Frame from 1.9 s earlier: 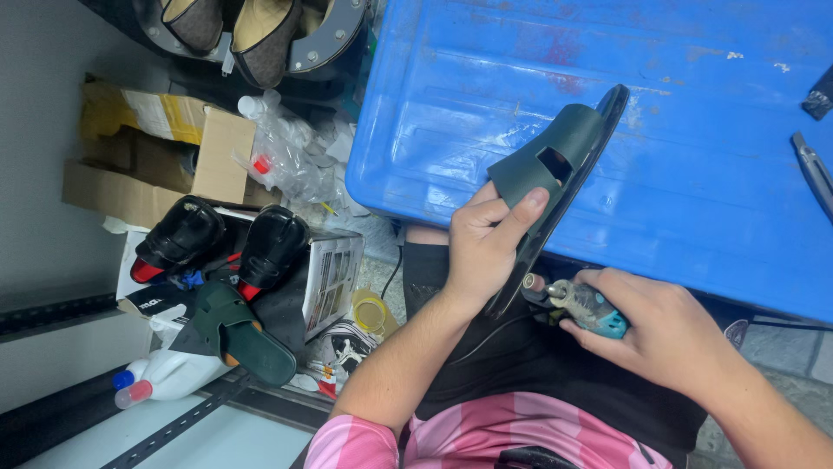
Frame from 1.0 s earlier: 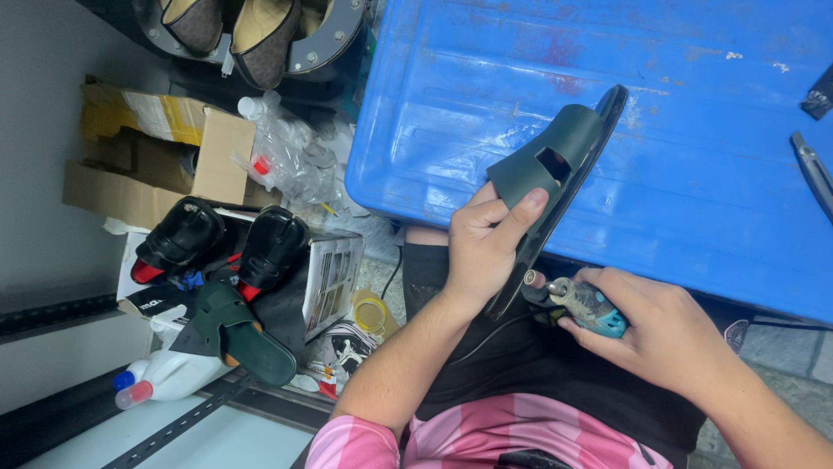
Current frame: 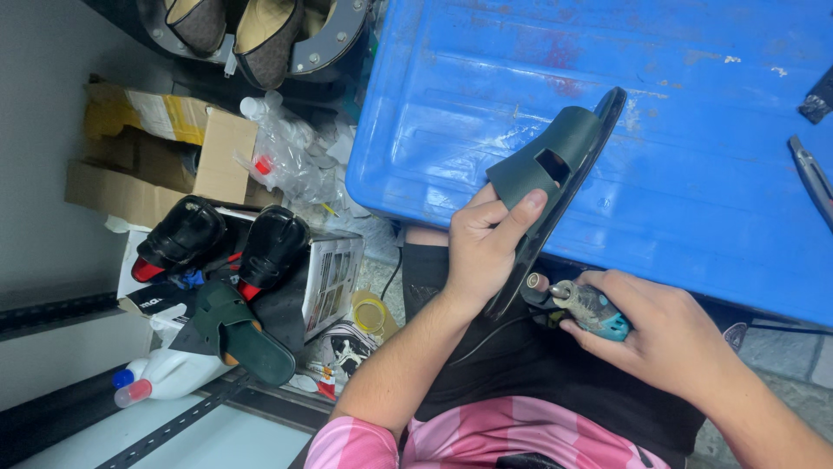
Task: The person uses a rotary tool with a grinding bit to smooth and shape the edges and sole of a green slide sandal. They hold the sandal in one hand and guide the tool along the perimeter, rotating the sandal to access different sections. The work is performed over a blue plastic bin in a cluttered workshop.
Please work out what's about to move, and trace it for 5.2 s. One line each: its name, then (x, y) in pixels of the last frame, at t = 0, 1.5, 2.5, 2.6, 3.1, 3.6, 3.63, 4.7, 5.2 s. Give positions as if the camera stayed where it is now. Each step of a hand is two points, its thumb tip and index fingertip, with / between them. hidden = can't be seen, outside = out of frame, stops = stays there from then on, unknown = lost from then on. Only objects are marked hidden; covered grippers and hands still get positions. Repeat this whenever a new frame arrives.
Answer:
teal rotary tool with grinding bit: (592, 310) (579, 322) (576, 326) (574, 333) (597, 303) (578, 329) (580, 328) (591, 304) (579, 327)
right hand: (565, 331)/(582, 283) (551, 346)/(560, 295) (556, 348)/(560, 297) (550, 356)/(557, 306) (566, 324)/(584, 272) (553, 354)/(558, 302) (555, 349)/(562, 298) (564, 328)/(574, 276) (554, 351)/(560, 299)

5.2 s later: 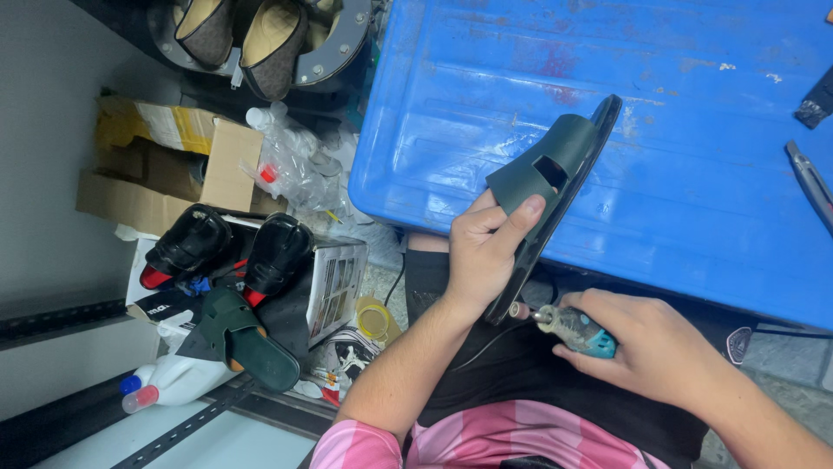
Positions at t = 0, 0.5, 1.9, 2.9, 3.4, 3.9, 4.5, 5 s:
dark green slide sandal: (549, 197) (549, 196) (554, 164) (556, 168) (489, 181) (467, 201) (465, 191) (480, 209)
teal rotary tool with grinding bit: (579, 331) (599, 298) (591, 299) (579, 317) (650, 305) (625, 298) (628, 292) (598, 325)
left hand: (535, 206)/(546, 216) (532, 206)/(548, 222) (539, 174)/(551, 188) (542, 178)/(552, 189) (541, 219)/(491, 155) (526, 216)/(458, 169) (534, 217)/(461, 163) (518, 271)/(482, 210)
right hand: (554, 355)/(559, 303) (569, 319)/(585, 265) (561, 320)/(580, 268) (556, 340)/(565, 289) (614, 320)/(626, 275) (605, 306)/(603, 261) (612, 298)/(610, 252) (583, 340)/(573, 291)

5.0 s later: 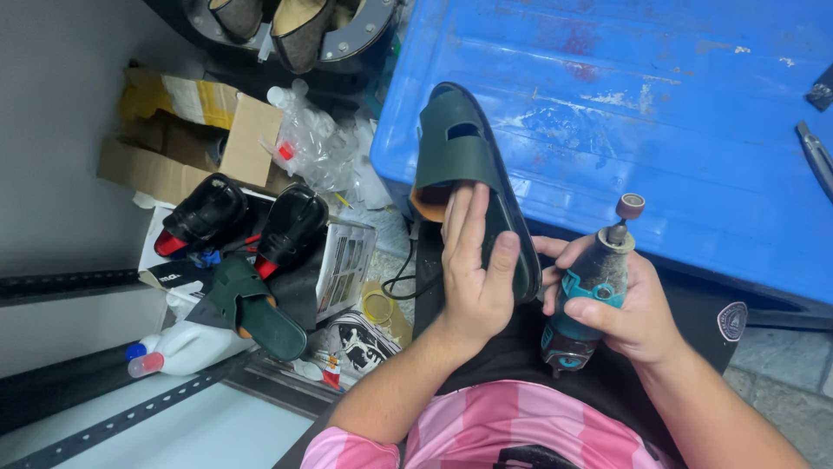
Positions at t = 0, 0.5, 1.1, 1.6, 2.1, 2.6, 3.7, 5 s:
dark green slide sandal: (476, 180) (462, 188) (452, 175) (451, 199) (429, 302) (456, 289) stops
teal rotary tool with grinding bit: (590, 293) (579, 297) (574, 278) (575, 289) (576, 354) (567, 351) (560, 355) (556, 350)
left hand: (512, 240)/(479, 183) (527, 282)/(514, 242) (483, 210)/(457, 172) (462, 191)/(449, 218) (427, 283)/(433, 304) (454, 255)/(451, 286) stops
right hand: (575, 307)/(566, 262) (570, 297)/(554, 257) (567, 289)/(548, 249) (549, 315)/(541, 272) (555, 382)/(549, 330) (547, 379)/(541, 327) (542, 386)/(533, 336) (541, 378)/(527, 335)

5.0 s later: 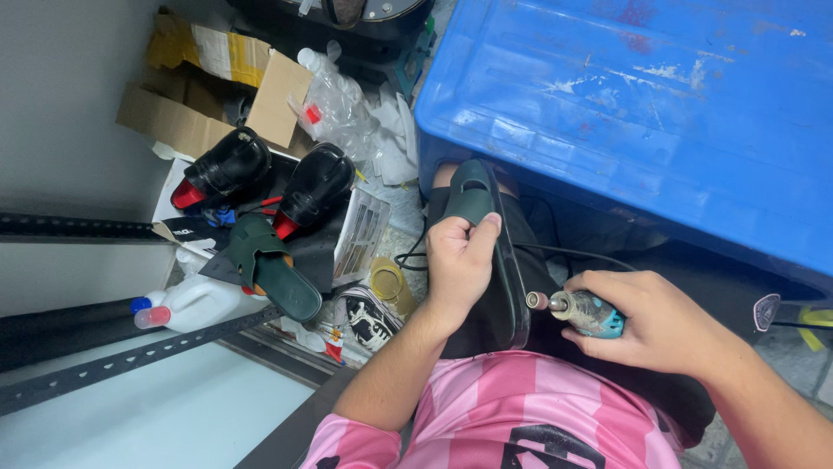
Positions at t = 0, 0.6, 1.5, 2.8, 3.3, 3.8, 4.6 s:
teal rotary tool with grinding bit: (590, 314) (590, 314) (597, 326) stops
right hand: (571, 342)/(560, 297) (570, 343)/(561, 299) (584, 353)/(567, 308) (583, 352)/(572, 306) (581, 353)/(567, 308) stops

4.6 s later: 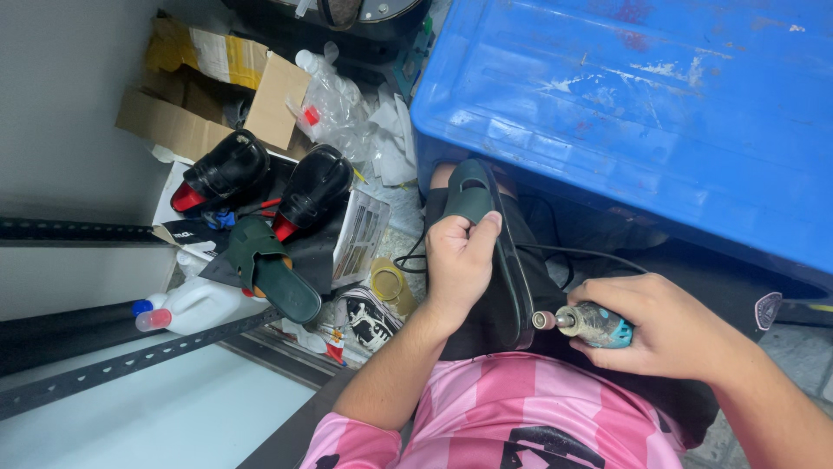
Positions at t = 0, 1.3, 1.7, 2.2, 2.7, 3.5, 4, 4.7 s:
dark green slide sandal: (498, 248) (499, 248) (499, 248) (519, 238) (542, 260) stops
teal rotary tool with grinding bit: (597, 324) (596, 316) (599, 331) (644, 307) (668, 292) (646, 290) (639, 295) (642, 300)
left hand: (495, 213)/(487, 242) (495, 214)/(487, 244) (494, 215)/(486, 246) (537, 265)/(516, 234) (570, 308)/(576, 233) (564, 305)/(574, 234) stops
right hand: (578, 354)/(569, 308) (573, 346)/(567, 300) (587, 360)/(570, 316) (611, 340)/(607, 301) (628, 320)/(627, 285) (611, 321)/(609, 269) (607, 324)/(605, 274) (614, 330)/(604, 282)

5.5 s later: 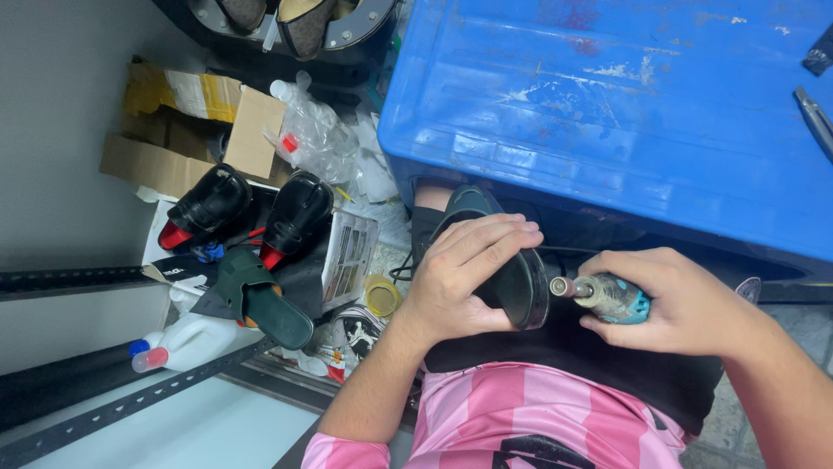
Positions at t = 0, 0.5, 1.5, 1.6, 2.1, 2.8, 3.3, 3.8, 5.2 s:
right hand: (591, 329)/(575, 284) (586, 329)/(573, 283) (588, 321)/(579, 271) (583, 323)/(577, 274) (595, 325)/(588, 282) (586, 321)/(577, 272) (592, 321)/(588, 272) (588, 334)/(580, 286) (586, 319)/(584, 274)

